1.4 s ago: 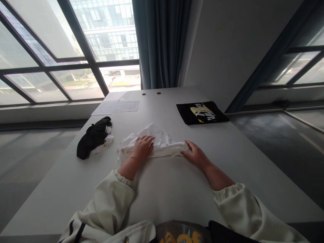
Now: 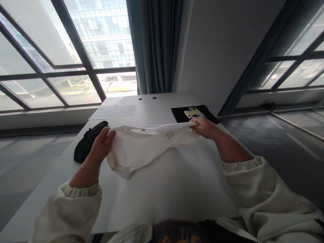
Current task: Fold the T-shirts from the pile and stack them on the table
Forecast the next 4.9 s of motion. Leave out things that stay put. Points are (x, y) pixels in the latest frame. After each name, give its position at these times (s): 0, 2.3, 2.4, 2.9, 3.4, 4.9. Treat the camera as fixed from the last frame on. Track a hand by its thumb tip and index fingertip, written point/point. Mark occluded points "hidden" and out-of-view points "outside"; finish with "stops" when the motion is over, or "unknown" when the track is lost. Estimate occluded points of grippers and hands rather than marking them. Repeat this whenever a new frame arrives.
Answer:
white T-shirt: (148, 145) (158, 160) (159, 160) (157, 161) (157, 159) (155, 163)
left hand: (115, 132)/(112, 138) (142, 142)/(139, 137) (142, 141)/(138, 136) (143, 137)/(139, 132) (142, 138)/(139, 133) (116, 155)/(112, 157)
right hand: (188, 127)/(189, 129) (174, 140)/(174, 134) (174, 140)/(175, 134) (175, 139)/(175, 134) (175, 138)/(175, 133) (179, 141)/(177, 138)

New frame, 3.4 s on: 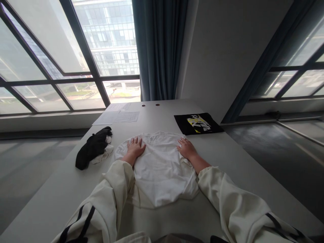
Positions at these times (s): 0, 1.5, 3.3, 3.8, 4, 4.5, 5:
left hand: (145, 145)/(141, 139) (118, 162)/(114, 164) (106, 145)/(98, 142) (100, 150)/(95, 148) (106, 155)/(100, 153) (137, 166)/(134, 157) (136, 165)/(134, 157)
right hand: (178, 146)/(178, 140) (182, 149)/(180, 146) (181, 155)/(179, 153) (191, 144)/(190, 141) (191, 142)/(190, 138) (197, 139)/(201, 132) (192, 135)/(194, 130)

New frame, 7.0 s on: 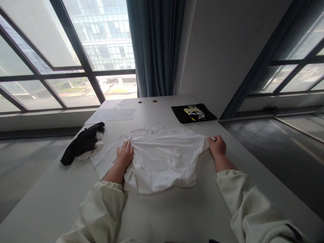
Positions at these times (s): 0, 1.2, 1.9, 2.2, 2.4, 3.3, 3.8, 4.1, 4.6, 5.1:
white T-shirt: (158, 159) (159, 155) (158, 155) (158, 155) (158, 156) (159, 183) (160, 179) (160, 177) (162, 174) (161, 173)
left hand: (131, 147)/(131, 141) (143, 176)/(143, 175) (130, 182)/(131, 177) (127, 177)/(128, 177) (125, 174)/(124, 177) (128, 179)/(124, 172) (130, 170)/(124, 174) (127, 163)/(123, 154) (137, 149)/(134, 142) (136, 142)/(134, 136)
right hand: (209, 138)/(212, 139) (214, 148)/(214, 143) (187, 183)/(185, 166) (191, 172)/(190, 169) (195, 164)/(195, 161) (192, 167)/(191, 161) (188, 171)/(189, 171) (189, 156)/(188, 152) (189, 145)/(191, 139) (187, 142)/(189, 136)

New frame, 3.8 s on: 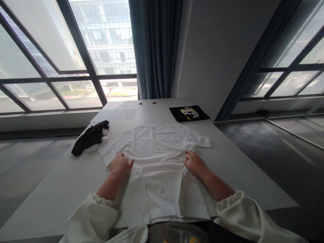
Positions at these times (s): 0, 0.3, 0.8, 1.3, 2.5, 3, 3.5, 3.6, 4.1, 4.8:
left hand: (133, 160)/(127, 164) (130, 155)/(126, 148) (138, 144)/(136, 138) (138, 138)/(135, 133) (117, 177)/(124, 178) (123, 185)/(127, 186) (137, 212)/(135, 215) (136, 216)/(134, 218) (139, 218)/(147, 202) (137, 173)/(139, 166)
right hand: (184, 161)/(184, 162) (184, 149)/(183, 145) (185, 141)/(187, 136) (183, 138)/(185, 134) (192, 169)/(186, 170) (209, 176)/(204, 179) (199, 205)/(199, 208) (200, 211)/(197, 212) (218, 223)/(208, 220) (183, 168)/(181, 157)

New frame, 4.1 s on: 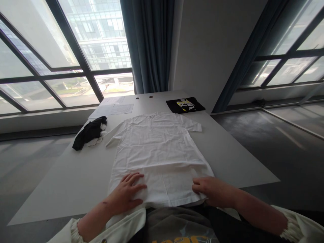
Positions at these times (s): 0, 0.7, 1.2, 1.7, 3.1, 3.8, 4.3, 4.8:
white T-shirt: (157, 155) (156, 155) (159, 157) (160, 158) (157, 156) (157, 157) (158, 158) (164, 159)
left hand: (139, 200)/(146, 186) (136, 162)/(138, 156) (130, 157)/(131, 151) (125, 138)/(121, 135) (109, 137)/(105, 138) (112, 137)/(109, 134) (110, 138)/(107, 137) (155, 126)/(156, 126)
right hand: (209, 199)/(200, 197) (179, 156)/(177, 146) (191, 148)/(192, 140) (187, 129)/(190, 126) (202, 119)/(201, 114) (191, 125)/(194, 122) (201, 125)/(205, 125) (203, 125)/(205, 122)

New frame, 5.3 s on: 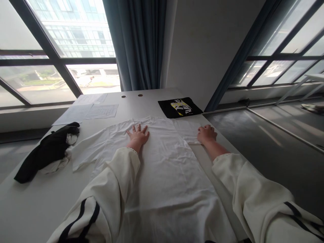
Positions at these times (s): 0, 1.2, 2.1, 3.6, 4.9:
white T-shirt: (162, 171) (150, 167) (150, 167) (157, 170) (158, 172)
right hand: (200, 131)/(198, 129) (153, 126)/(156, 120) (157, 123)/(160, 119) (199, 130)/(202, 129) (186, 127)/(178, 114)

